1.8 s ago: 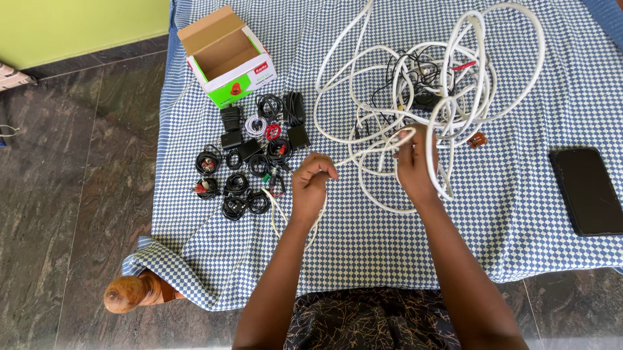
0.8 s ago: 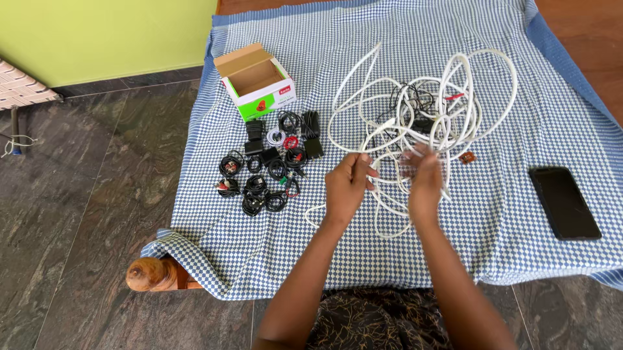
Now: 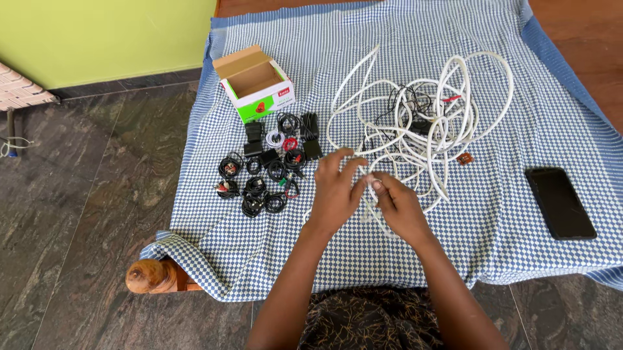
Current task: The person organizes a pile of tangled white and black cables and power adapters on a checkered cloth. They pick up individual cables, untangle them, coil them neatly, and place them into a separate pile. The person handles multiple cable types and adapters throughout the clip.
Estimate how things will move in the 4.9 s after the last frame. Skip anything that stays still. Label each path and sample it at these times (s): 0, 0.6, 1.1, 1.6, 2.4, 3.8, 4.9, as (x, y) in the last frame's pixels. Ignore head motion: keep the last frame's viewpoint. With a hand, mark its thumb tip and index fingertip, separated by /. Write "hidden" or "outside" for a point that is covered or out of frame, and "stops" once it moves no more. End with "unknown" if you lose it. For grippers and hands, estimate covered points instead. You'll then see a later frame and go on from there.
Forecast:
thin white cable: (368, 190) (371, 185) (346, 186) (375, 225) (361, 195) (379, 168) (362, 167)
left hand: (369, 177)/(361, 169) (368, 175)/(377, 192) (348, 161)/(354, 151) (372, 189)/(379, 191) (354, 169)/(360, 159) (368, 181)/(379, 183) (357, 156)/(367, 159)
right hand: (377, 183)/(373, 176) (399, 150)/(394, 156) (351, 211)/(351, 197) (386, 167)/(381, 158) (369, 207)/(368, 199) (400, 136)/(400, 132) (377, 172)/(380, 168)

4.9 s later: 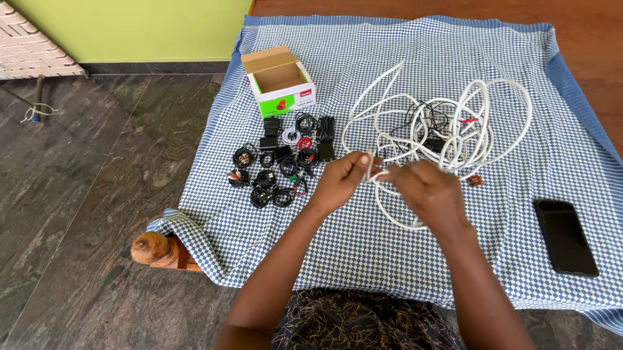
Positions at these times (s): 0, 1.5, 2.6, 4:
thin white cable: (372, 169) (371, 186) (380, 195) (373, 173)
left hand: (368, 158)/(377, 163) (366, 179)/(382, 180) (377, 192)/(382, 197) (370, 174)/(372, 175)
right hand: (387, 174)/(390, 170) (379, 174)/(373, 169) (406, 167)/(404, 161) (397, 179)/(387, 171)

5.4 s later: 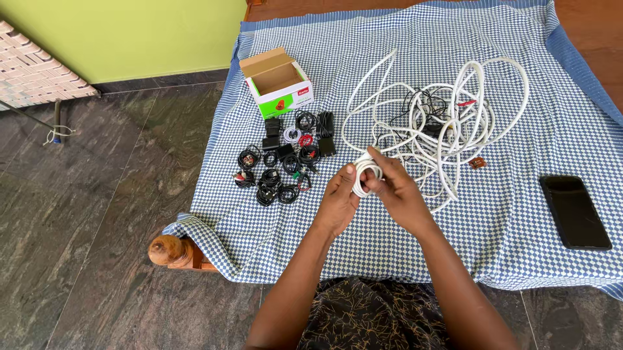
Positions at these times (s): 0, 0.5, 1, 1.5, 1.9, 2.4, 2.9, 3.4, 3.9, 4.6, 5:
thin white cable: (366, 176) (373, 182) (359, 175) (362, 167) (358, 168) (359, 174) (352, 171) (362, 163) (352, 169) (349, 173) (336, 165)
left hand: (349, 166)/(366, 176) (366, 176)/(362, 183) (364, 180)/(360, 166) (358, 171)/(354, 155) (355, 170)/(350, 153) (354, 167)/(357, 157) (354, 170)/(357, 161) (361, 174)/(366, 158) (353, 173)/(352, 160) (364, 184)/(360, 171) (338, 172)/(333, 154)
right hand: (371, 177)/(367, 151) (381, 183)/(375, 164) (366, 178)/(366, 162) (367, 176)/(372, 147) (362, 174)/(373, 159) (372, 170)/(382, 151) (369, 177)/(360, 160) (374, 160)/(367, 147) (369, 170)/(377, 150) (361, 178)/(357, 160) (351, 163)/(349, 160)

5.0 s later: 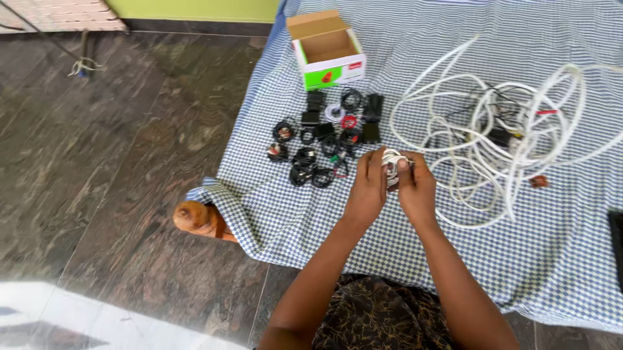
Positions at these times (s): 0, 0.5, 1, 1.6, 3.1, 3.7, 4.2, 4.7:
thin white cable: (392, 166) (301, 107) (295, 109) stops
thin black cable: (492, 105) (492, 105) (492, 105) (492, 105) (552, 42) (483, 144) (460, 164) (456, 189)
tangle of thick white cables: (504, 131) (504, 131) (504, 131) (504, 131) (529, 123) (537, 121) stops
left hand: (384, 170)/(382, 149) (300, 113)/(292, 99) (298, 122)/(294, 116) (325, 97)/(315, 81) outside/(552, 1) (477, 95)/(488, 88) (410, 185)/(412, 184) (427, 189)/(430, 168)
right hand: (399, 162)/(396, 157) (315, 110)/(311, 106) (309, 116)/(304, 107) (417, 170)/(416, 157) (463, 180)/(480, 159) (468, 152)/(481, 123) (479, 183)/(475, 169) (462, 199)/(455, 180)

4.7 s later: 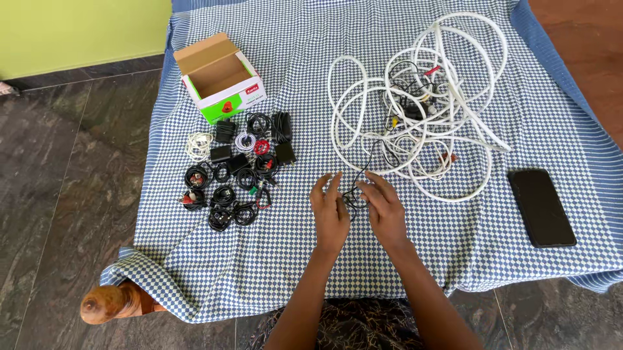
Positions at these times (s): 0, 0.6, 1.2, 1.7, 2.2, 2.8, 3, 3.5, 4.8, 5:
thin black cable: (356, 192) (388, 172) (352, 194) (412, 158) (356, 199) (364, 177) (355, 186) (337, 197) (316, 196) (332, 197)
left hand: (340, 193)/(336, 172) (345, 198)/(334, 211) (341, 184)/(348, 189) (319, 208)/(323, 216) (319, 189)/(325, 193) (320, 185)/(324, 198) (315, 180)/(322, 174) (327, 183)/(334, 178) (313, 173)/(321, 160) (334, 195)/(344, 186)
right hand: (372, 196)/(359, 180) (486, 107)/(479, 96) (361, 186)/(358, 186) (534, 67)/(518, 80) (356, 190)/(356, 173) (394, 153)/(389, 146) (373, 187)/(364, 175) (354, 199)/(352, 196) (331, 220)/(328, 212) (354, 196)/(350, 190)

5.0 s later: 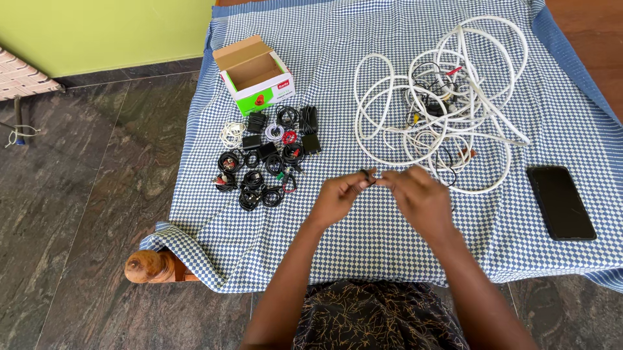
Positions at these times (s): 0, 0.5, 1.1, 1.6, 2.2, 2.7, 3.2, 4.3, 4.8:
thin black cable: (369, 179) (351, 168) (365, 164) (383, 206) (339, 151) (360, 177) (327, 144) (345, 170) (359, 169)
left hand: (367, 182)/(377, 175) (346, 149)/(354, 144) (355, 157)/(367, 162) (376, 206)/(386, 209) (336, 138)/(343, 133) (351, 170)/(368, 180) (314, 137)/(327, 135) (349, 176)/(353, 170) (346, 167)/(356, 179)
right hand: (387, 183)/(384, 176) (365, 198)/(360, 186) (373, 181)/(363, 169) (402, 184)/(397, 178) (363, 197)/(361, 194) (387, 141)/(382, 135) (376, 212)/(367, 206) (373, 187)/(365, 183) (370, 178)/(363, 174)

